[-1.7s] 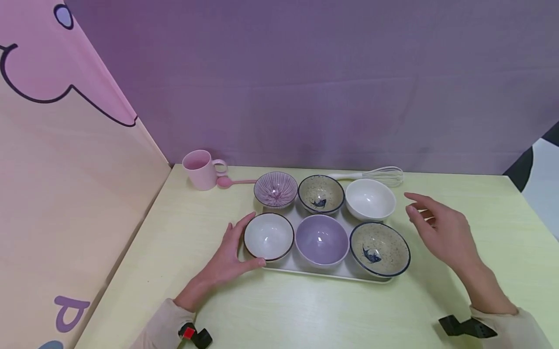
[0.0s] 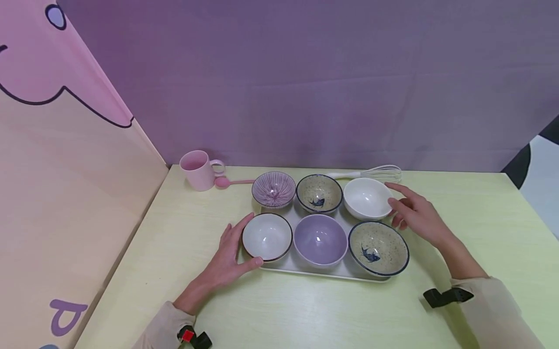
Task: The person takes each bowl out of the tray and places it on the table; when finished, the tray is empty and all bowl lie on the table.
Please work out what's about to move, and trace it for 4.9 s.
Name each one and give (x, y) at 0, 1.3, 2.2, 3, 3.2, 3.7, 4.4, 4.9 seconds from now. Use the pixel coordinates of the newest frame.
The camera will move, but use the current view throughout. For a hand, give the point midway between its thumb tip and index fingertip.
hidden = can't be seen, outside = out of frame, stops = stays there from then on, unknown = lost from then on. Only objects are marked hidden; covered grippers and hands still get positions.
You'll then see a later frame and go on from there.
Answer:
plain white bowl: (368, 200) (369, 199) (400, 197) (435, 200) (443, 201) (459, 203) (458, 202) (469, 203)
right hand: (394, 192) (394, 190) (424, 191) (459, 196) (468, 198) (484, 201) (467, 192) (476, 195)

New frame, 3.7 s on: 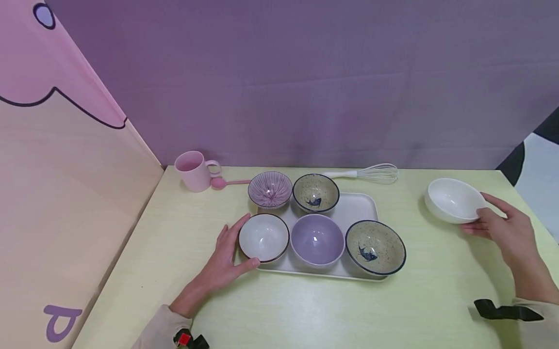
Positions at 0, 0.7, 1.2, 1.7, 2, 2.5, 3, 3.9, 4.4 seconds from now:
plain white bowl: (455, 201) (454, 200) (465, 201) (493, 202) (509, 204) (523, 206) stops
right hand: (480, 199) (463, 190) (472, 193) (503, 196) (519, 198) (531, 201) (533, 200) (483, 181) (448, 190)

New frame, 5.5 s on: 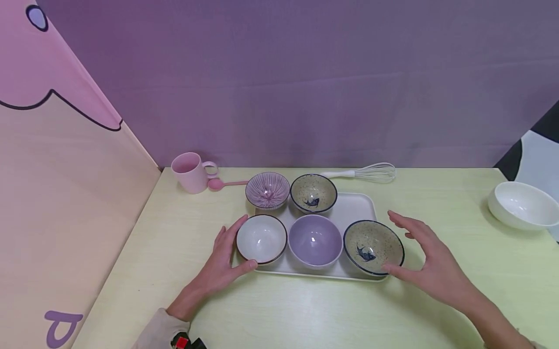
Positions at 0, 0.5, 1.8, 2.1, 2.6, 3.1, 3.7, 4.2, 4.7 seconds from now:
speckled beige bowl with blue fish: (374, 248) (374, 248) (377, 247) (387, 245) (410, 242) (434, 238) (451, 236) (466, 226) (471, 218)
right hand: (392, 238) (380, 246) (377, 244) (388, 242) (411, 239) (434, 232) (451, 230) (470, 226) (476, 219)

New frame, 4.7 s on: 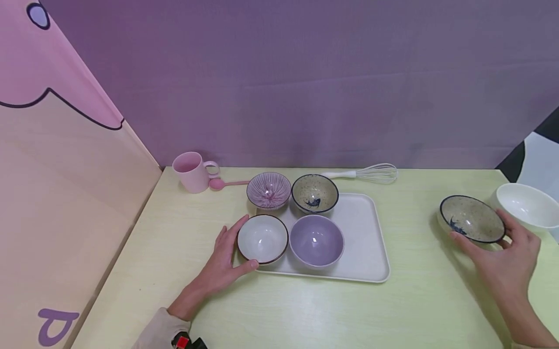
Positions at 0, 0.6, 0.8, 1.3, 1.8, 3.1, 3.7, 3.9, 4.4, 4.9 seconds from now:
speckled beige bowl with blue fish: (473, 219) (474, 212) (475, 211) (473, 208) stops
right hand: (478, 221) (482, 213) (482, 213) (479, 209) (478, 209) (417, 220) (370, 233) (364, 234) (346, 237) (343, 233)

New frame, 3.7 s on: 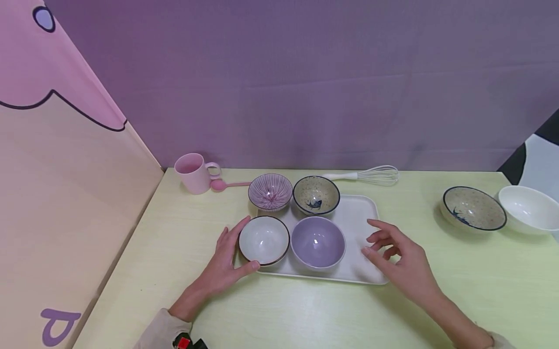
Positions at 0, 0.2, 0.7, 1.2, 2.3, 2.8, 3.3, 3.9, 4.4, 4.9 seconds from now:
plain lavender bowl: (318, 243) (318, 243) (318, 243) (318, 244) (339, 238) (367, 233) (395, 230) (414, 229) (419, 229) (418, 224)
right hand: (372, 234) (365, 235) (347, 239) (345, 234) (369, 230) (399, 226) (424, 225) (443, 226) stops

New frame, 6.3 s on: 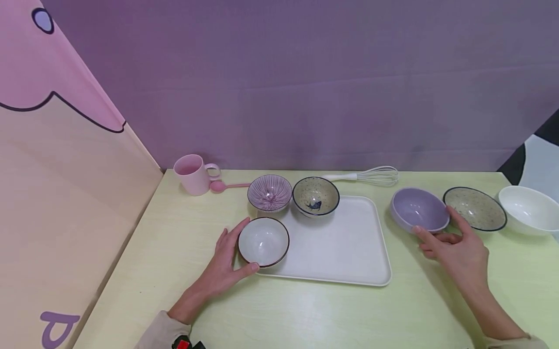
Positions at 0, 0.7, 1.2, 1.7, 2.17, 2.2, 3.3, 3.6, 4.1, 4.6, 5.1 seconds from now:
white bowl with brown rim: (264, 242) (264, 242) (264, 242) (264, 242) (264, 242) (264, 242) (264, 242) (263, 243) (264, 243) (267, 243) (285, 239)
right hand: (438, 217) (445, 216) (430, 216) (395, 219) (353, 226) (350, 226) (294, 235) (291, 235) (289, 231) (294, 231) (314, 226)

